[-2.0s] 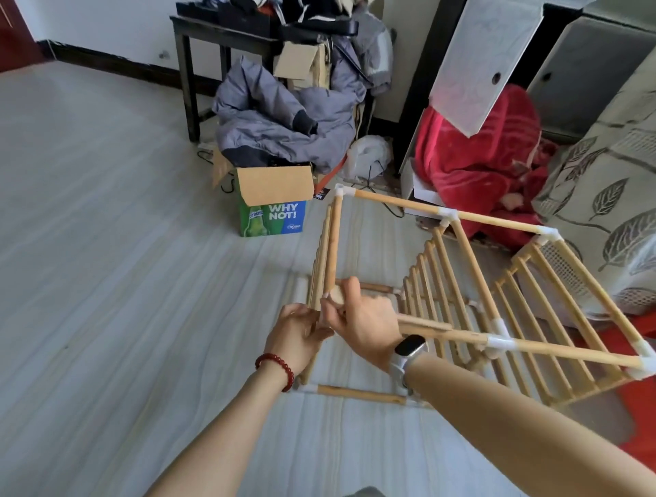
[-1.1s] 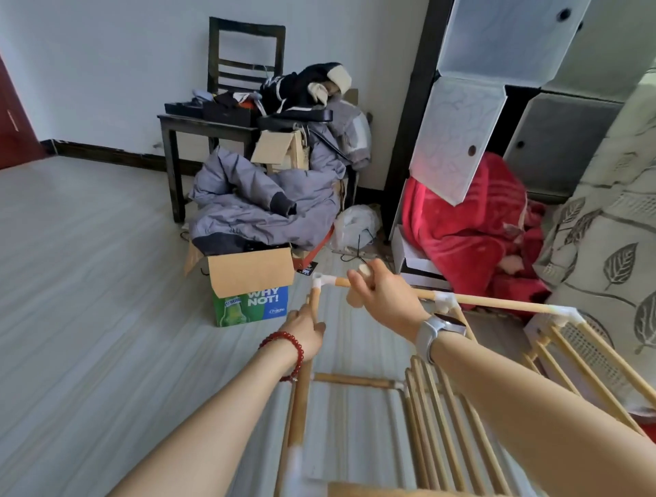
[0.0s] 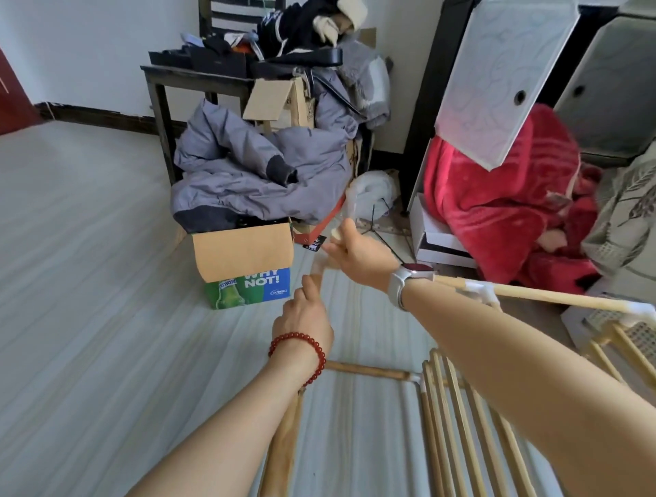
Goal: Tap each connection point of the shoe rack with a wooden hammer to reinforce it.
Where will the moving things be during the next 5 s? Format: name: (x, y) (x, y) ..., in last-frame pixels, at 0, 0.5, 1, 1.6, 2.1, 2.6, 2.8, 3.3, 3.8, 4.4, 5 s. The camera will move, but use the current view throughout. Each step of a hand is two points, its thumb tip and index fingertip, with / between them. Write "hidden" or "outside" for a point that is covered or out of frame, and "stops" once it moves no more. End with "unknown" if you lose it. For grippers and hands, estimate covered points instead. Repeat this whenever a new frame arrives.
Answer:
wooden slatted shoe rack with white connectors: (456, 405) (474, 375) (478, 378) (482, 390) (523, 476) (516, 491) (509, 482) (556, 493) (576, 491) (538, 457) (480, 398)
small wooden hammer: (354, 246) (603, 181) (545, 262) (616, 292) hidden hidden hidden hidden hidden outside outside
left hand: (313, 317)/(307, 274) (451, 290)/(450, 249) (439, 303)/(450, 263) (444, 305)/(446, 266) outside outside outside outside outside outside (561, 333)/(555, 284)
right hand: (326, 244)/(346, 241) (551, 173)/(572, 179) (497, 246)/(515, 251) (528, 279)/(546, 290) outside outside outside outside outside outside outside

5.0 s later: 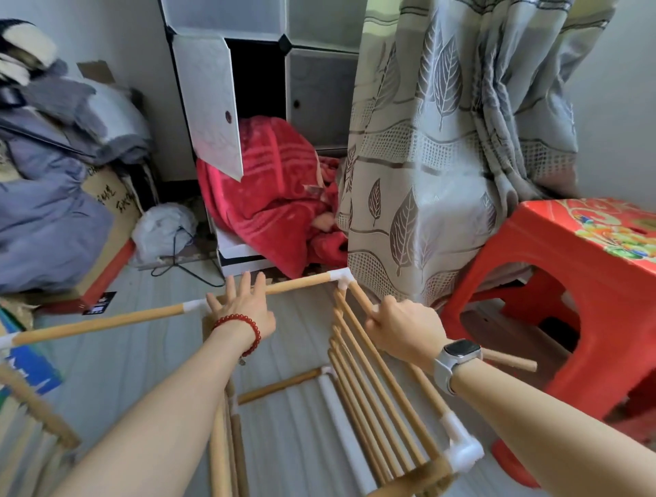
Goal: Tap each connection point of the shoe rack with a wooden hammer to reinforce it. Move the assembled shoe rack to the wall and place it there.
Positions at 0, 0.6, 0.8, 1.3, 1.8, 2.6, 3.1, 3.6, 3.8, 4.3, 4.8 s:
wooden slatted shoe rack with white connectors: (215, 400) (208, 426) (206, 426) (204, 426) (200, 429) (200, 429) (200, 429) outside (210, 492) (138, 445) (118, 443)
small wooden hammer: (446, 343) (393, 226) (396, 307) (388, 246) (404, 330) outside outside stops
left hand: (270, 308)/(259, 270) (321, 334)/(326, 300) (314, 336)/(324, 300) (316, 341)/(324, 299) (326, 347)/(317, 308) (509, 321)/(509, 287) (379, 312)/(380, 287) outside outside outside outside
right hand: (370, 311)/(387, 321) (372, 219)/(390, 226) (351, 290)/(369, 290) (368, 242)/(388, 252) (384, 321)/(399, 332) outside (458, 318)/(447, 311) outside outside outside (95, 179)/(82, 134)

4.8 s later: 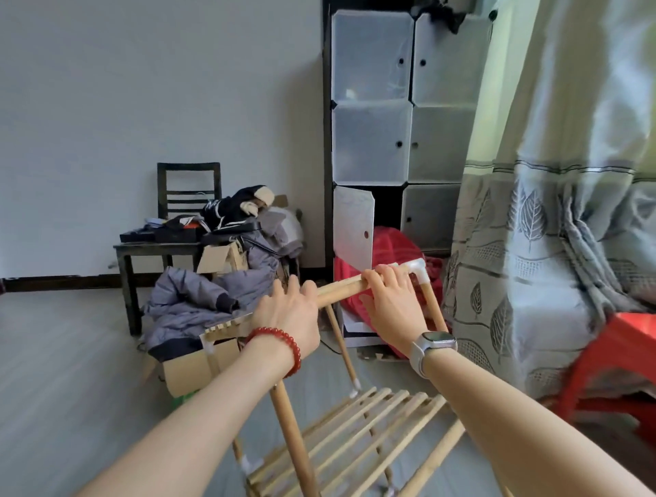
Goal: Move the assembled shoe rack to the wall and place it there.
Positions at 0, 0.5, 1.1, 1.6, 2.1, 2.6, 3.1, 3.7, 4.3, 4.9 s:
wooden slatted shoe rack with white connectors: (343, 410) (348, 414) (336, 426) (334, 453) (382, 406) (458, 396) (442, 445) (427, 410) (433, 489) (224, 441)
left hand: (311, 303)/(307, 284) (316, 313)/(307, 299) (348, 448)/(337, 429) (334, 424)/(324, 429) (359, 377)/(354, 389) (371, 298)/(373, 257) (385, 394)/(373, 385) (351, 309)/(350, 310) (305, 353)/(291, 345) outside
right hand: (369, 294)/(365, 278) (383, 367)/(381, 347) (388, 425)/(385, 392) (493, 489)/(506, 457) (504, 317)/(516, 301) (413, 323)/(408, 311) (416, 377)/(417, 384) (511, 321)/(508, 302) (563, 364)/(545, 360) (353, 212)/(334, 215)

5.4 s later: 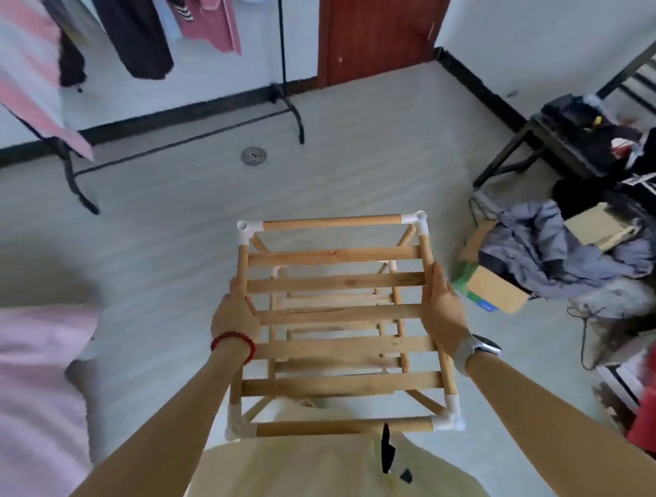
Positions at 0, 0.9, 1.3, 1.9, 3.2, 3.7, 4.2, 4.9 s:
wooden slatted shoe rack with white connectors: (340, 326) (121, 187) outside outside outside outside outside outside
left hand: (245, 292)/(235, 276) (3, 225)/outside outside outside outside outside outside outside
right hand: (427, 282)/(431, 259) (162, 126)/(149, 104) (24, 107)/(4, 91) outside outside outside outside outside

